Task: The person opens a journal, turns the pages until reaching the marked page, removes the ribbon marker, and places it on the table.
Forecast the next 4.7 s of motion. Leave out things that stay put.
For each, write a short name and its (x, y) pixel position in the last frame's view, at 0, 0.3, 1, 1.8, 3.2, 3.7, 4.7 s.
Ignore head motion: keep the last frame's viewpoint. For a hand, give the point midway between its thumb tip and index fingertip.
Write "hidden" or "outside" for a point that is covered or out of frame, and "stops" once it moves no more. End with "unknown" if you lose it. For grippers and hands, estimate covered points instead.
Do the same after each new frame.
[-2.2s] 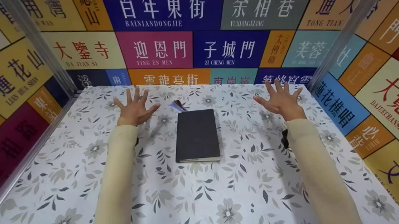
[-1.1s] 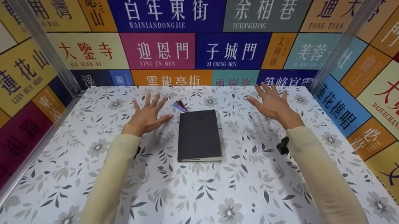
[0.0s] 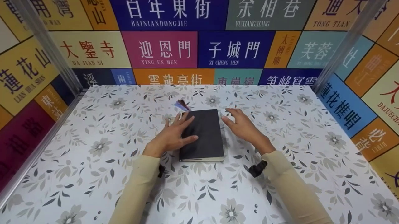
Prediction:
black-covered journal: (202, 135) (202, 135) (202, 136) (202, 135) (201, 133) (199, 136) (182, 136)
left hand: (200, 124) (205, 130) (207, 140) (207, 140) (207, 124) (188, 116) (168, 136)
right hand: (228, 109) (224, 115) (221, 127) (223, 123) (214, 122) (211, 137) unknown

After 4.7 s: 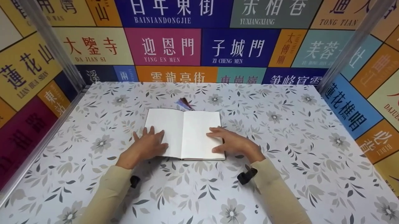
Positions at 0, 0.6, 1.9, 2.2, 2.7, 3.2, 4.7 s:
left hand: (169, 134) (188, 136) (191, 134) stops

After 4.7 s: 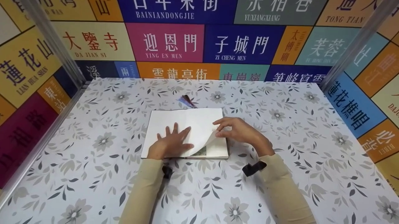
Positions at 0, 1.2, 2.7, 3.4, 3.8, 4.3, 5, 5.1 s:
cream bookmark with dark tassel: hidden hidden (195, 132) (195, 132) (195, 132) (196, 132) (201, 122) (205, 114)
right hand: (220, 131) (215, 113) (190, 136) (193, 134) (193, 135) (204, 127) (211, 118) (217, 113)

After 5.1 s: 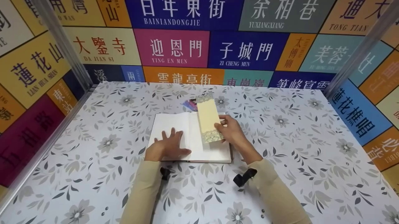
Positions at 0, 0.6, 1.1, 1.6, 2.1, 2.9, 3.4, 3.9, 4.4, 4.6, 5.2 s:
cream bookmark with dark tassel: (209, 118) (243, 103) (253, 109) (254, 128) stops
right hand: (220, 117) (254, 103) (264, 108) (264, 127) (264, 133) (240, 130) (221, 142) (216, 149) stops

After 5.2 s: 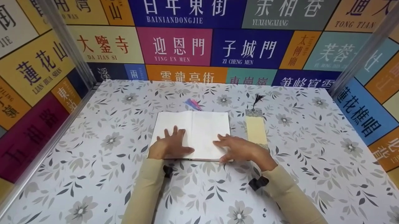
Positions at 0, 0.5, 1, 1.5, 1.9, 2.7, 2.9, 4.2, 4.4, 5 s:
right hand: (221, 148) (223, 146) (230, 133) (233, 119) (232, 122) (227, 117) (226, 116) (197, 141) stops

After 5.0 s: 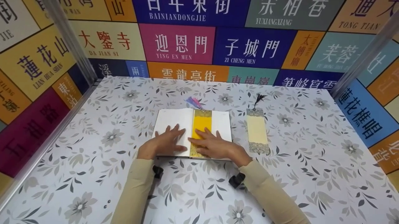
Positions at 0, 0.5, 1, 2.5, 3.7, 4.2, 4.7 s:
bright yellow bookmark: (201, 132) (201, 132) (201, 133) (204, 131) (256, 116) (288, 109) hidden
right hand: (197, 142) (198, 141) (211, 129) (214, 136) (269, 116) (300, 109) unknown

